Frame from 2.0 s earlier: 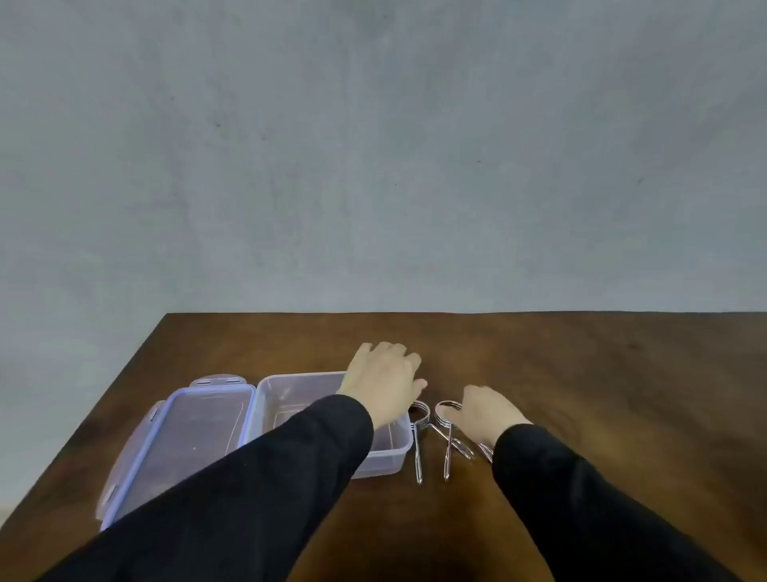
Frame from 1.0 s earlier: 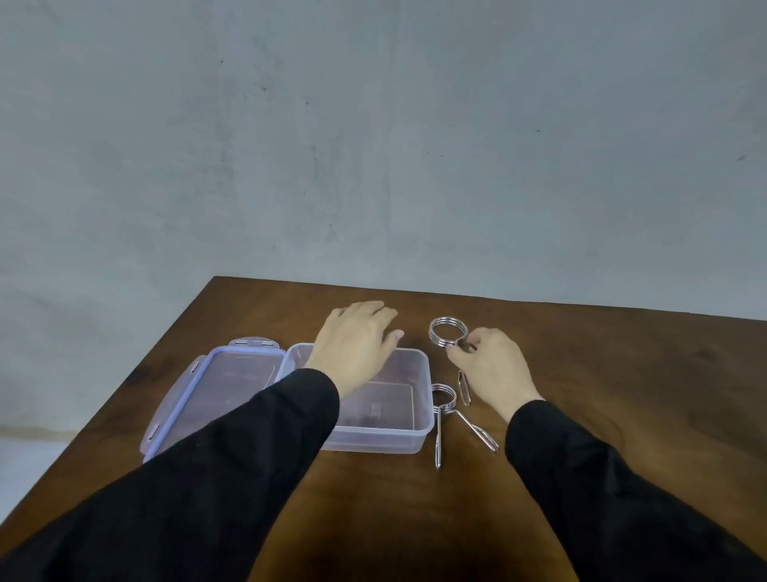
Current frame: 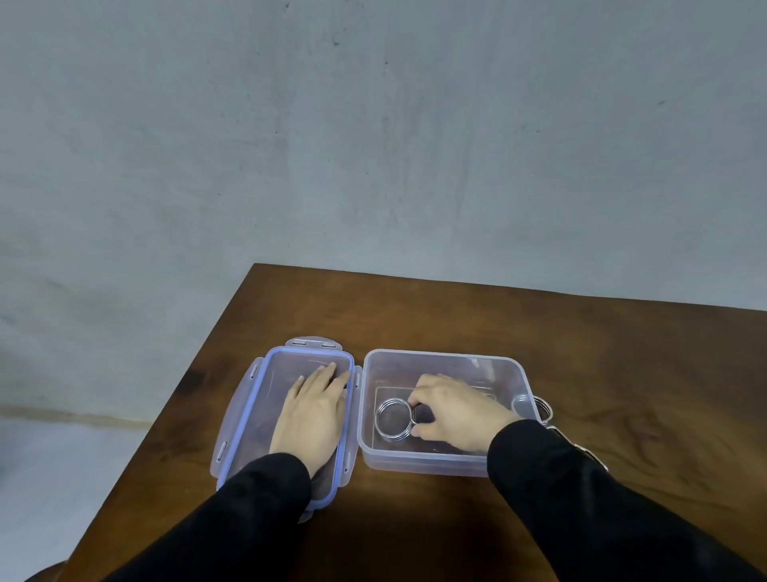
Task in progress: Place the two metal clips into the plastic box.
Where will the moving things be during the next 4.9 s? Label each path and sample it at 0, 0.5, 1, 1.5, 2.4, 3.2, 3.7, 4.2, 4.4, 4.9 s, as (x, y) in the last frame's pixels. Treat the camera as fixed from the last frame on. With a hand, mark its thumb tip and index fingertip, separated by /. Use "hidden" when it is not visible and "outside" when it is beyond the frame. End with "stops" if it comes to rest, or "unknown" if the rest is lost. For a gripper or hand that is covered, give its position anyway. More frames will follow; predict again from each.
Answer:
metal spring clip: (546, 424) (546, 424) (546, 424) (552, 430) (447, 380) (406, 416) (406, 415) (413, 415) stops
right hand: (409, 425)/(410, 412) (429, 370)/(429, 360) (542, 434)/(569, 435) (557, 460)/(585, 446) (465, 413)/(448, 358) (421, 433)/(399, 392) (423, 433)/(401, 388) (430, 430)/(412, 390) (424, 430)/(411, 394) (407, 424)/(404, 398)

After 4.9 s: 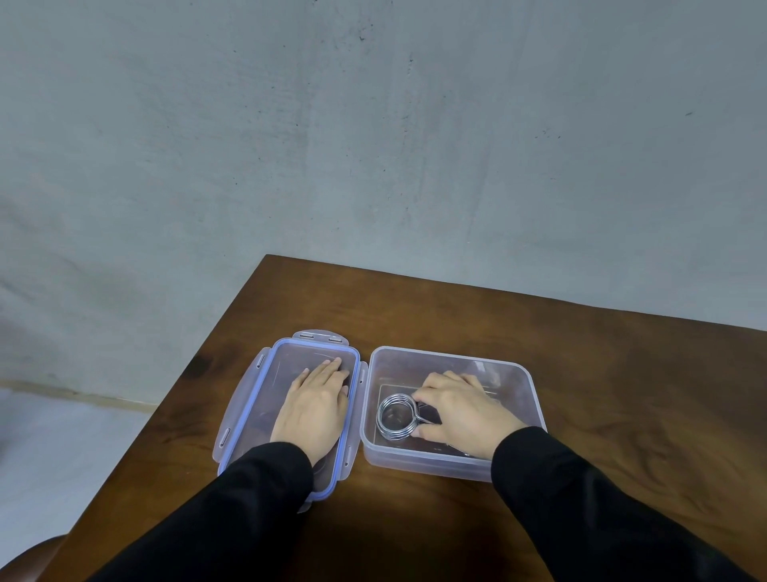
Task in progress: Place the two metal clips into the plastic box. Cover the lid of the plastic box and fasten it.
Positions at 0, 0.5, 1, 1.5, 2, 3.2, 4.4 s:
clear plastic lid with blue rim: (291, 414) (291, 414) (291, 414) (291, 414) (291, 414) (452, 359) (443, 410)
left hand: (343, 381)/(347, 361) (343, 382)/(347, 363) (343, 381)/(348, 363) (341, 384)/(348, 363) (299, 523)/(295, 488) (353, 318)/(357, 339) (370, 379)/(351, 361)
right hand: (410, 423)/(408, 397) (400, 419)/(405, 394) (398, 425)/(402, 387) (410, 401)/(412, 371) (392, 408)/(385, 396) (570, 354)/(559, 389) (544, 400)/(546, 390)

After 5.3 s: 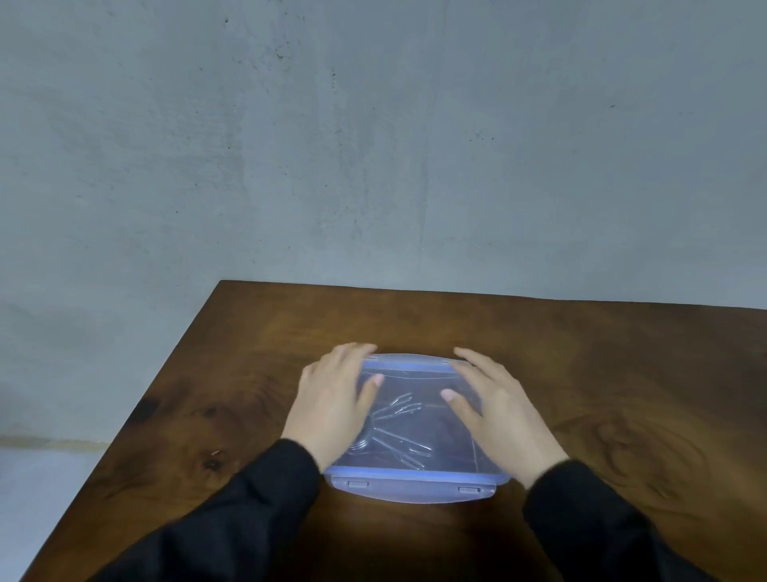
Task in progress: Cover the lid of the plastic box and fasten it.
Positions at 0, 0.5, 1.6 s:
left hand: (375, 373)/(373, 347) (389, 364)/(392, 353) (371, 480)/(377, 434)
right hand: (448, 390)/(451, 357) (439, 374)/(432, 357) (459, 481)/(442, 433)

